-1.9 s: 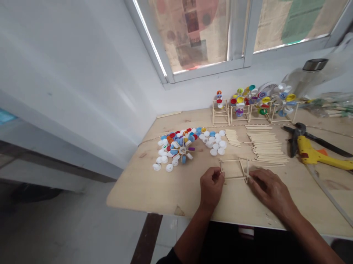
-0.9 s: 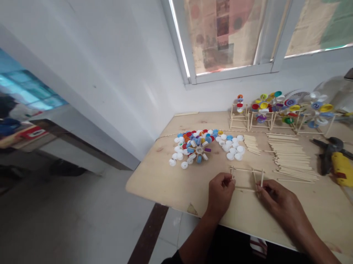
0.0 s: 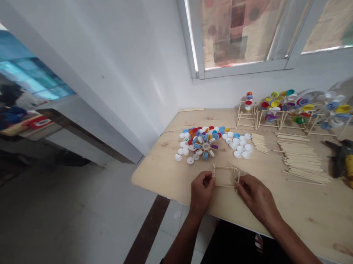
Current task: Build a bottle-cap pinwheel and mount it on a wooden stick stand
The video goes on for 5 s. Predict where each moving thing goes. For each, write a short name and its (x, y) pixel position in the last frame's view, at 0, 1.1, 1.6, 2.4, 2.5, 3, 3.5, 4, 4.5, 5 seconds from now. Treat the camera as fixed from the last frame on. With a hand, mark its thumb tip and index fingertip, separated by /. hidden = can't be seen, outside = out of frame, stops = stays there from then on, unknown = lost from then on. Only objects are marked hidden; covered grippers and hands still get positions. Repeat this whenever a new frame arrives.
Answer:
wooden stick stand: (226, 177) (223, 166) stops
bottle-cap pinwheel with stick axle: (206, 146) (205, 146) (201, 144) (222, 163) (225, 166) (227, 168) (231, 175) (235, 176) (238, 181) (236, 177)
left hand: (214, 179)/(215, 178) (207, 149)/(206, 145) (200, 145)/(197, 141) (221, 163)/(221, 156) (223, 165)/(222, 158) (226, 168)/(222, 163) (228, 179)/(227, 166) (231, 171)/(229, 166) (231, 185)/(234, 173) (231, 181)/(230, 169)
right hand: (237, 183)/(238, 187) (256, 190)/(253, 185) (257, 190)/(254, 186) (240, 167)/(236, 165) (240, 169)/(236, 169) (244, 173)/(241, 174) (245, 180)/(246, 193) (249, 183)/(247, 186) (246, 180)/(245, 198) (247, 182)/(248, 194)

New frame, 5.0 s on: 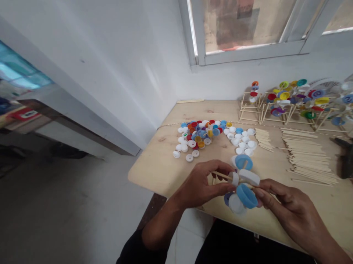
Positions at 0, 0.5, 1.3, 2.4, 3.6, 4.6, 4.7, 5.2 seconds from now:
bottle-cap pinwheel with stick axle: (243, 184) (246, 188) (247, 196) (243, 199) (238, 187) (242, 172) (241, 170) (235, 170)
left hand: (238, 189)/(235, 174) (237, 195)/(242, 180) (238, 199)/(245, 188) (235, 203)/(239, 189) (232, 194)/(233, 177) (205, 163)/(206, 160) (205, 164)/(206, 162) (210, 167)/(211, 165)
right hand: (255, 191)/(254, 202) (255, 189)/(265, 213) (255, 190)/(268, 218) (250, 201)/(253, 207) (250, 193)/(249, 193) (256, 177)/(253, 176) (255, 175)/(251, 175) (249, 174)/(246, 175)

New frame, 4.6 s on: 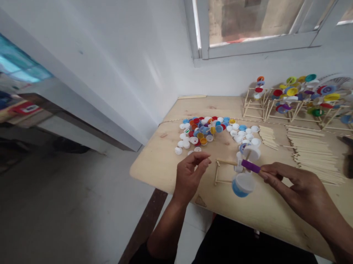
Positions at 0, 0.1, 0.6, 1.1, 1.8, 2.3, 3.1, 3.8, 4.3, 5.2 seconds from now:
bottle-cap pinwheel with stick axle: (247, 170) (245, 168) (238, 167) (237, 168) stops
left hand: (208, 160)/(209, 157) (208, 161)/(208, 160) (213, 164)/(214, 162) (213, 165)/(214, 165) (213, 166)/(213, 166) (213, 166)/(212, 165) (213, 167)/(211, 161) (218, 169)/(218, 160) stops
right hand: (262, 175)/(258, 174) (260, 173)/(255, 173) (254, 172)/(250, 173) (254, 171)/(247, 170) (254, 170)/(245, 166) (256, 170)/(246, 164) (255, 172)/(246, 164) (249, 175)/(244, 163) (247, 172)/(242, 164) (247, 172)/(242, 166)

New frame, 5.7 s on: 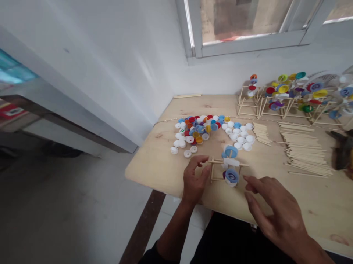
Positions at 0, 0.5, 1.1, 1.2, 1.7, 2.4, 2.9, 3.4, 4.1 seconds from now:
right hand: (251, 195)/(244, 179) (247, 209)/(240, 207) (240, 202)/(232, 195) (240, 206)/(235, 205) (260, 187)/(255, 182) (255, 176)/(250, 167) (253, 183)/(248, 167) (250, 192)/(247, 198) (246, 187)/(243, 166)

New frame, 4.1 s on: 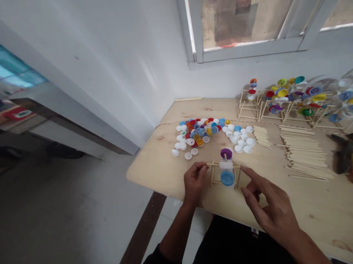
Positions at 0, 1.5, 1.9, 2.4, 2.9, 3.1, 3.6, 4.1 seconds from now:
wooden stick stand: (224, 175) (223, 172) (233, 169) (240, 168) (240, 167) (239, 167) (239, 167) (239, 164)
bottle-cap pinwheel with stick axle: (227, 167) (226, 164) (234, 160) (245, 157) (242, 157) (244, 158) (244, 157) (238, 181)
left hand: (205, 167)/(207, 166) (212, 172)/(213, 170) (220, 168)/(221, 168) (226, 166)/(227, 166) stops
right hand: (246, 189)/(243, 168) (249, 185)/(242, 179) (266, 184)/(260, 176) (263, 181)/(259, 160) (263, 187)/(261, 193) (263, 181)/(259, 165) (252, 179)/(253, 156) (254, 189)/(249, 188)

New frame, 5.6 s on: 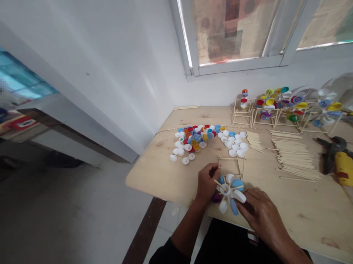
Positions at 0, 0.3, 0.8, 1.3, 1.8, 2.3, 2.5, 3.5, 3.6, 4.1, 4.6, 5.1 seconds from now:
bottle-cap pinwheel with stick axle: (228, 193) (228, 196) (240, 178) (239, 158) (237, 158) (235, 159) (235, 159) stops
right hand: (236, 203)/(236, 202) (239, 201)/(234, 200) (259, 181)/(256, 180) (251, 159)/(251, 161) (247, 157)/(246, 159) (248, 158)/(244, 157) (249, 158)/(244, 156) (249, 186)/(243, 189) (252, 185)/(248, 191) (246, 175)/(244, 158) (245, 180)/(239, 175) (258, 176)/(254, 177)

